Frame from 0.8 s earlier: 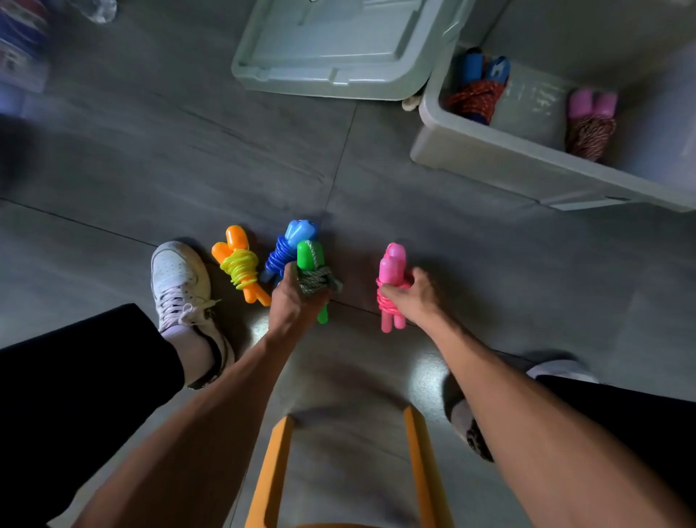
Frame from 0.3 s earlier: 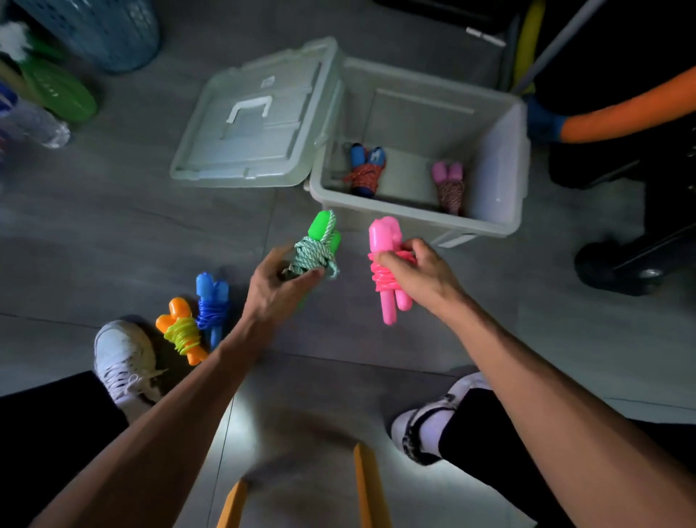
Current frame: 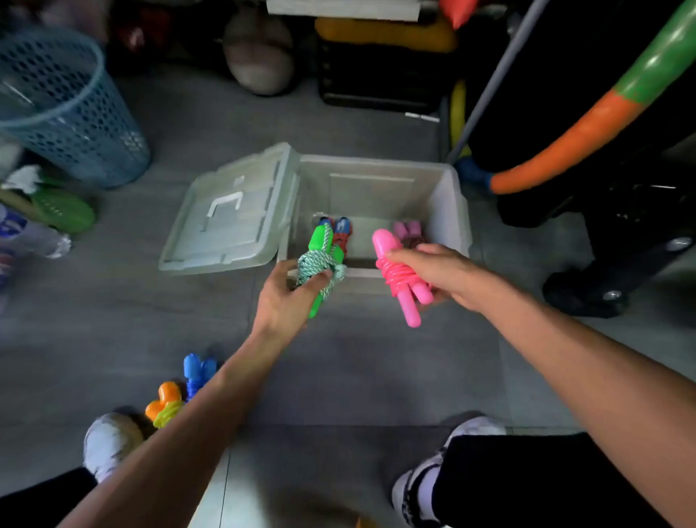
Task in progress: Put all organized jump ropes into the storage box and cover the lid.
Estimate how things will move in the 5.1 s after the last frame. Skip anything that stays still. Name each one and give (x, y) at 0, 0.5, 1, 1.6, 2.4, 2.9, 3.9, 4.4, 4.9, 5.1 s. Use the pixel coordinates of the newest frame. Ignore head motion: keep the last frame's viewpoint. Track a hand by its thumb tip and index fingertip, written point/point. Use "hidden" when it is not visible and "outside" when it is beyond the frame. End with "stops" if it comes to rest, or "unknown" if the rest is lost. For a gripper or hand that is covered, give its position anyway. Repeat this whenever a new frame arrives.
green jump rope: (320, 265) (360, 240) stops
bright pink jump rope: (399, 275) (411, 253) (390, 241) stops
orange and yellow jump rope: (167, 412) (167, 412) (167, 412) (164, 415) (152, 430) (139, 419) (346, 221) (350, 229) stops
blue jump rope: (198, 381) (198, 381) (198, 381) (198, 381) (198, 381) (205, 389) (391, 264) (360, 264) stops
pale green box lid with white handle: (231, 212) (231, 212) (231, 212) (231, 212) (231, 212) (231, 212) (231, 212) (231, 212) (234, 216) (233, 239)
translucent plastic storage box: (375, 223) (375, 223) (375, 223) (375, 223) (375, 223) (375, 223) (375, 223) (375, 223) (378, 223) (371, 249)
left hand: (328, 271)/(312, 269) (340, 249)/(345, 254) (265, 323)/(271, 321) (187, 415)/(156, 419) (156, 448)/(156, 436) (142, 449)/(142, 430) (341, 246)/(332, 229) (303, 271)/(308, 260) (255, 268)/(257, 249) (251, 285)/(253, 262)
right hand: (391, 253)/(391, 258) (420, 234)/(424, 249) (333, 294)/(335, 288) (228, 389)/(233, 380) (222, 391)/(220, 395) (195, 401)/(208, 382) (398, 243)/(408, 244) (374, 262)/(379, 263) (375, 278)/(365, 273) (363, 306)/(352, 302)

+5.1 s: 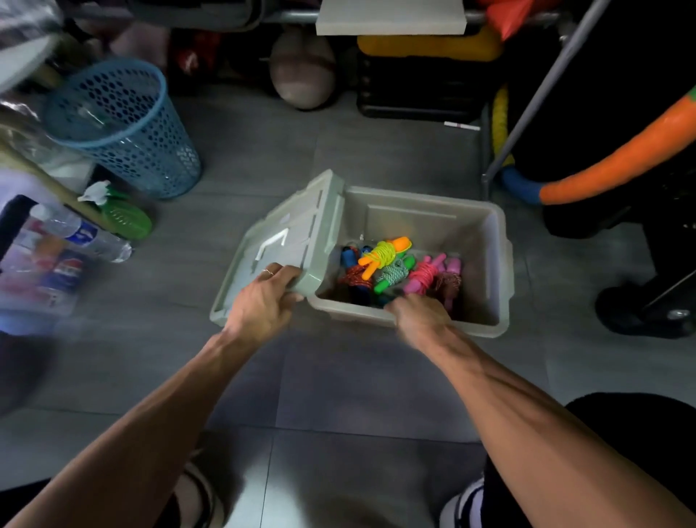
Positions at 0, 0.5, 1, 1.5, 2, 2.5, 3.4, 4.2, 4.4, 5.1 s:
pale green box lid with white handle: (278, 250) (281, 366) (371, 353) (386, 358) (356, 370) (357, 371) (360, 374) (360, 374) (360, 374) (391, 342)
translucent plastic storage box: (411, 261) (405, 359) (374, 400) (374, 400) (374, 400) (374, 400) (374, 400) (374, 400) (374, 400) (392, 366)
left hand: (297, 295)/(299, 273) (331, 456)/(330, 420) (378, 478)/(386, 442) (391, 474)/(400, 437) (421, 450)/(420, 386) (399, 455)/(419, 392) (376, 445)/(394, 424) (262, 394)/(253, 395) (259, 391)/(245, 392) (362, 419)/(376, 413)
right hand: (404, 319)/(392, 314) (409, 429)/(389, 429) (478, 419)/(488, 421) (491, 437)/(499, 419) (455, 457)/(465, 442) (460, 415)/(468, 427) (457, 423)/(460, 406) (339, 434)/(345, 398) (334, 448)/(344, 398) (433, 436)/(430, 404)

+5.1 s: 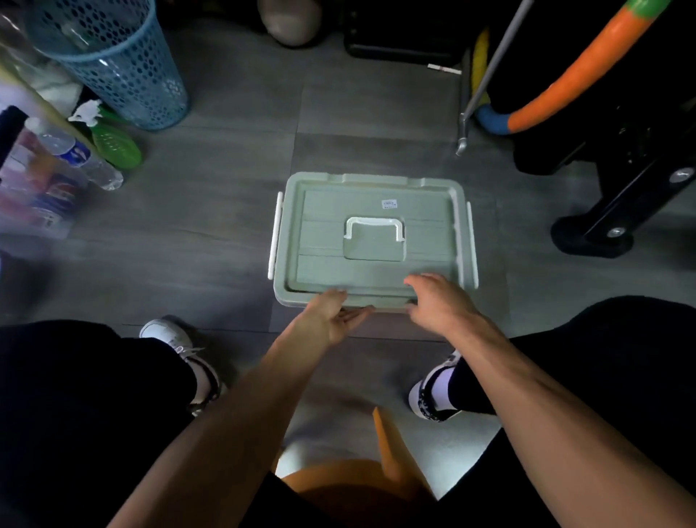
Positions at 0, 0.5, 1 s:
pale green box lid with white handle: (374, 240) (400, 168) (417, 144)
translucent plastic storage box: (374, 263) (392, 198) (408, 174)
left hand: (349, 295)/(360, 293) (373, 234)/(372, 228) (403, 217)/(407, 200)
right hand: (407, 304)/(405, 284) (453, 239)/(444, 224) (460, 221)/(458, 206)

